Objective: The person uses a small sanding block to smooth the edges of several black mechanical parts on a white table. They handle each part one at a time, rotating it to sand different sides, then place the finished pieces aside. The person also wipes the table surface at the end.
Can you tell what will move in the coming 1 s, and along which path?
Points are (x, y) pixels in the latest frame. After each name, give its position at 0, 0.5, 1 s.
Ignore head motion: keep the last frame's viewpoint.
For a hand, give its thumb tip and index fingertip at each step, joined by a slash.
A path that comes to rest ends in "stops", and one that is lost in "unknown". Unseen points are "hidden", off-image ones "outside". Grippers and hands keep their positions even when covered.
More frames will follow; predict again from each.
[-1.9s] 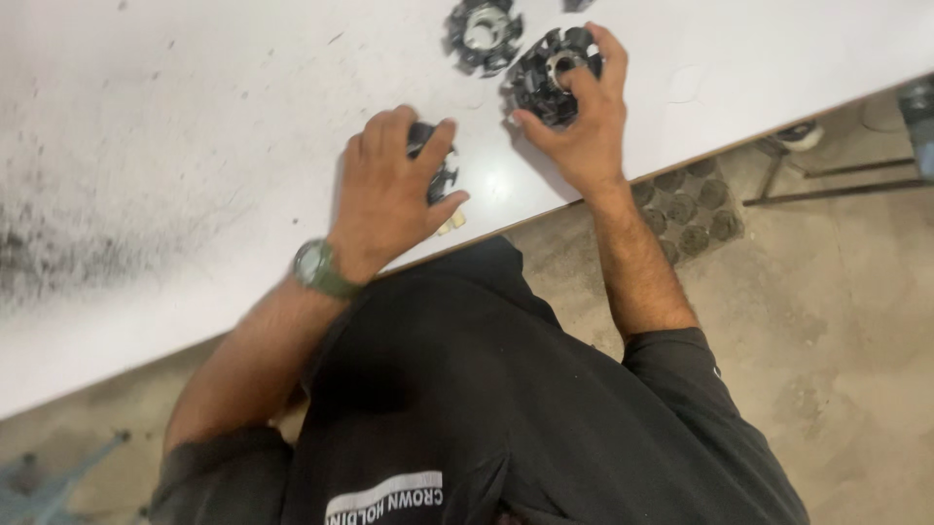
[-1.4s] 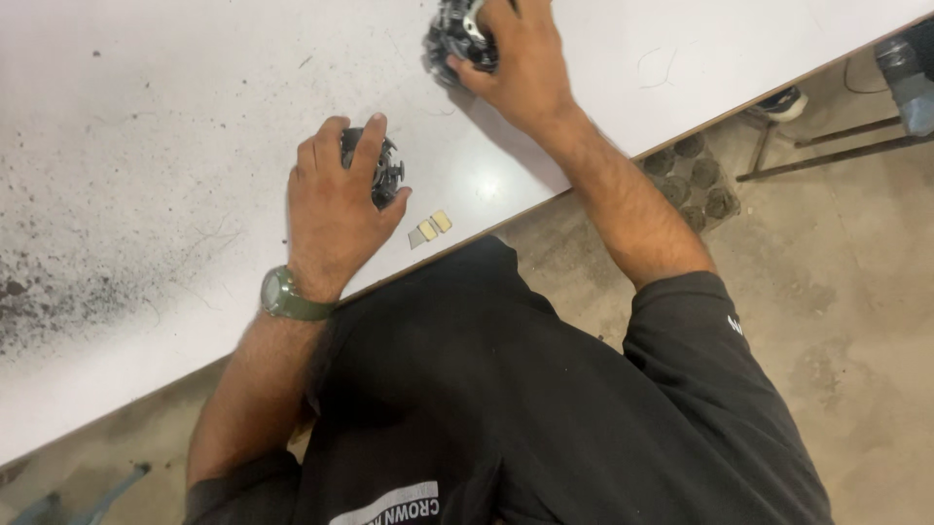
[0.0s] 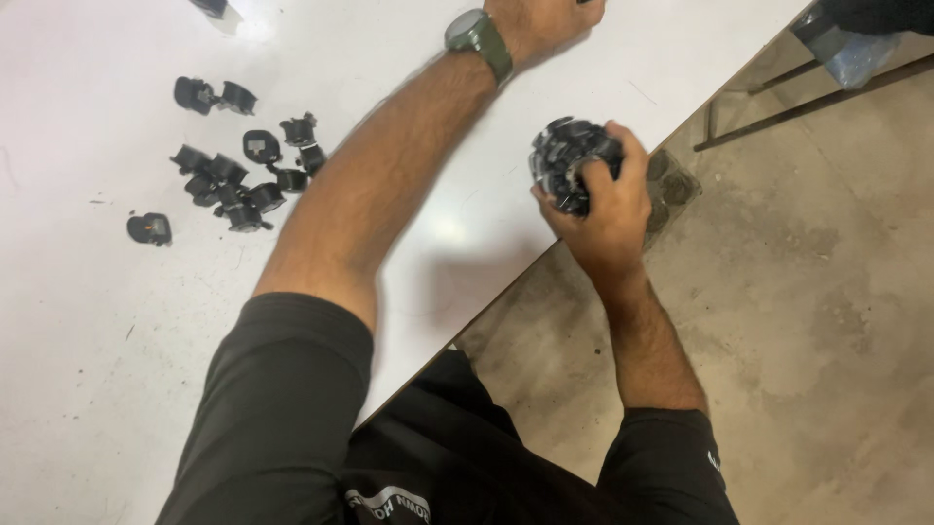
stack of black toothed ring parts: (576, 166) (565, 193) hidden
right hand: (535, 183)/(579, 163) (536, 206)/(575, 184) (584, 81)/(614, 45)

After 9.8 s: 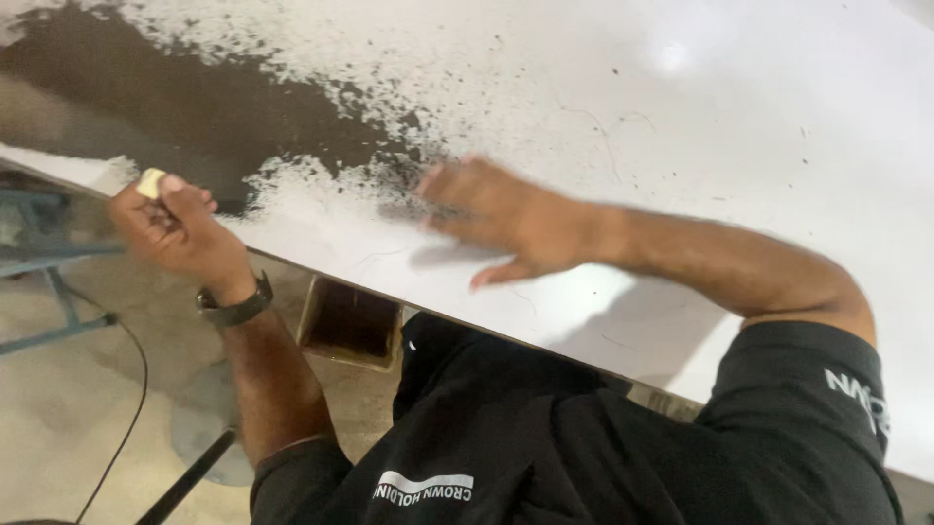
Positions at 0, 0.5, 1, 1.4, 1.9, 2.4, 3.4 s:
small yellow sanding pieces: (150, 182) (164, 191) (177, 199) (172, 196) (176, 211) (167, 199) (542, 318)
right hand: (464, 292)/(411, 222) (828, 270)/(885, 265) (502, 366)/(523, 295) (810, 238)/(894, 225) (456, 154)/(498, 29) (610, 364)/(651, 273) (556, 328)/(560, 294)

